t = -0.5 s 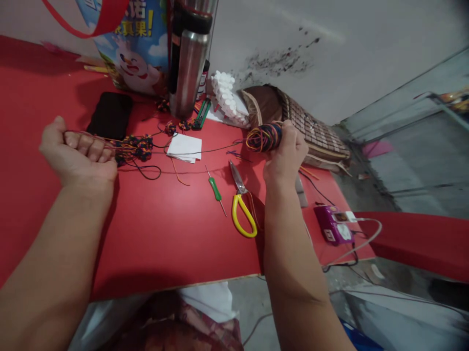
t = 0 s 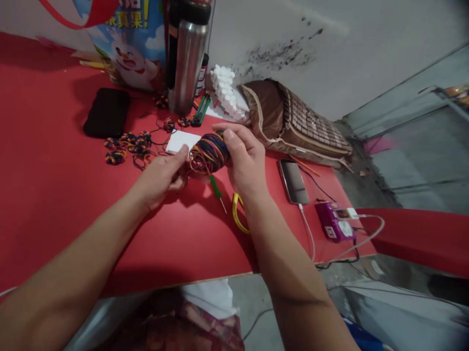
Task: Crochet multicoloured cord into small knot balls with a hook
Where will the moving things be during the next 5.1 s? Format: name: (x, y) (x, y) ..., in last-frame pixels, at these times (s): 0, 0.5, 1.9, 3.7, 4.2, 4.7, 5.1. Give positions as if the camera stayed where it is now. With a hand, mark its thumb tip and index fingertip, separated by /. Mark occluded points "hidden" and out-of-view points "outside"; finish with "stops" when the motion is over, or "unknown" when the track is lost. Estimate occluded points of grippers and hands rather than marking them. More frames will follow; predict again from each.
ball of multicoloured cord: (210, 153) (282, 127) (233, 123) (230, 129) stops
left hand: (196, 136)/(185, 175) (146, 92)/(161, 152) (221, 178)/(190, 197) (205, 173)/(194, 196) (211, 180)/(198, 199) (133, 102)/(156, 135) (189, 174)/(215, 171)
right hand: (227, 127)/(215, 129) (317, 113)/(297, 134) (236, 102)/(239, 121) (177, 176)/(174, 182) (190, 172)/(184, 170) (185, 186)/(184, 190) (202, 165)/(206, 168)

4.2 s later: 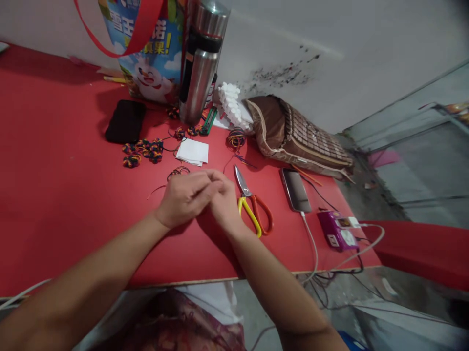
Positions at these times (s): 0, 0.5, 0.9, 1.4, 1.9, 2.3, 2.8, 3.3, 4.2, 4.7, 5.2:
left hand: (221, 183)/(207, 200) (157, 114)/(172, 142) (201, 177)/(225, 174) (201, 184)/(188, 177) (176, 143)/(167, 145) (96, 104)/(111, 113) (89, 113)/(115, 125) (107, 113)/(126, 120) unknown
right hand: (198, 176)/(192, 175) (193, 189)/(191, 193) (210, 170)/(214, 173) (210, 168)/(214, 172) (230, 148)/(235, 153) (321, 72)/(325, 83) (179, 162)/(175, 164) (246, 166)/(250, 163) (241, 153)/(229, 150) (190, 150)/(178, 167) (196, 161)/(193, 162)

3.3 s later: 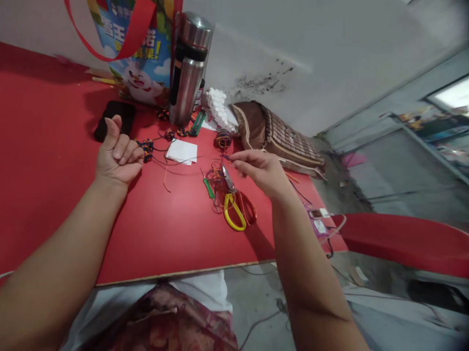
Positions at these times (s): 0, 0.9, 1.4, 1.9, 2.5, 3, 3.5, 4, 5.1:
right hand: (232, 164)/(235, 161) (228, 153)/(217, 150) (179, 148)/(169, 165) (186, 160)/(184, 161) (188, 162)/(188, 162) (191, 158)/(191, 159) (185, 164)/(183, 170) (183, 162)/(182, 170) (192, 161)/(191, 150)

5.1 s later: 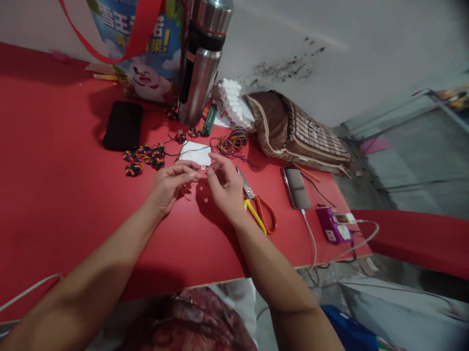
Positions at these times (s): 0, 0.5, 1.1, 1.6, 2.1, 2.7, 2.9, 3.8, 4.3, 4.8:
left hand: (202, 173)/(200, 175) (199, 174)/(194, 174) (203, 189)/(203, 158) (177, 177)/(175, 146) (204, 194)/(210, 199) (207, 192)/(206, 193) (192, 189)/(195, 163) (187, 187)/(196, 158) (188, 191)/(198, 160) (189, 195)/(204, 165)
right hand: (208, 170)/(206, 157) (191, 182)/(193, 185) (214, 160)/(210, 162) (192, 187)/(190, 185) (215, 177)/(206, 176) (229, 159)/(222, 159) (215, 166)/(211, 171) (202, 179)/(208, 184) (214, 169)/(216, 176) (203, 173)/(208, 181)

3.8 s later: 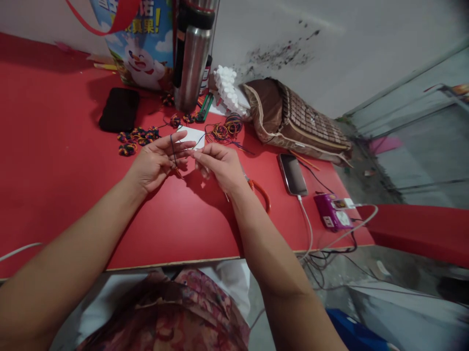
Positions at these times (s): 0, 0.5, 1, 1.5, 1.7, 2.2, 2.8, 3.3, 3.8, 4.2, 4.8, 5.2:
left hand: (177, 165)/(186, 135) (177, 168)/(187, 136) (178, 171)/(192, 140) (190, 161)/(194, 156) (189, 144)/(186, 155) (190, 143)/(196, 143) (209, 169)/(211, 170) (194, 145)/(188, 151) (184, 148)/(178, 137) (179, 143)/(174, 131) (176, 136)/(175, 130) (182, 143)/(180, 133)
right hand: (189, 151)/(197, 160) (202, 144)/(205, 153) (194, 153)/(199, 160) (195, 148)/(198, 156) (190, 148)/(191, 156) (205, 134)/(206, 144) (214, 132)/(218, 145) (190, 145)/(191, 155) (175, 160)/(170, 164) (171, 163)/(172, 166) (175, 166)/(176, 175) (169, 168)/(170, 170)

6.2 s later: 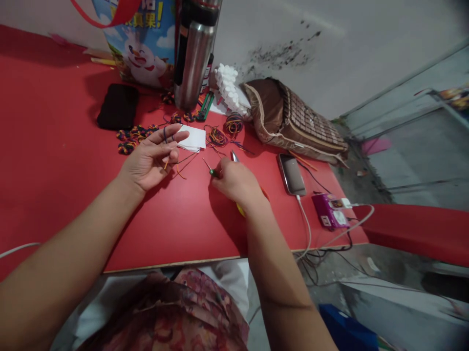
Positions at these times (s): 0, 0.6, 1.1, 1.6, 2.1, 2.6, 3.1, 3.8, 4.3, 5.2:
green-handled crochet hook: (215, 175) (252, 122) (235, 130) (226, 147) (226, 148) (230, 146) (224, 147) (215, 150) (215, 149) (221, 143)
left hand: (179, 145)/(177, 129) (179, 152)/(183, 131) (190, 156)/(194, 139) (186, 155)/(191, 136) (192, 160)/(197, 144) (195, 165)/(202, 148) (193, 157)/(196, 138) (189, 157)/(187, 138) (189, 156)/(187, 130) (183, 155)/(187, 132)
right hand: (218, 176)/(216, 173) (254, 118)/(227, 114) (251, 126)/(233, 141) (209, 152)/(204, 146) (206, 153)/(204, 151) (215, 150)/(215, 156) (209, 147)/(206, 148) (205, 143)/(202, 145) (208, 144)/(203, 144) (215, 141)/(211, 143)

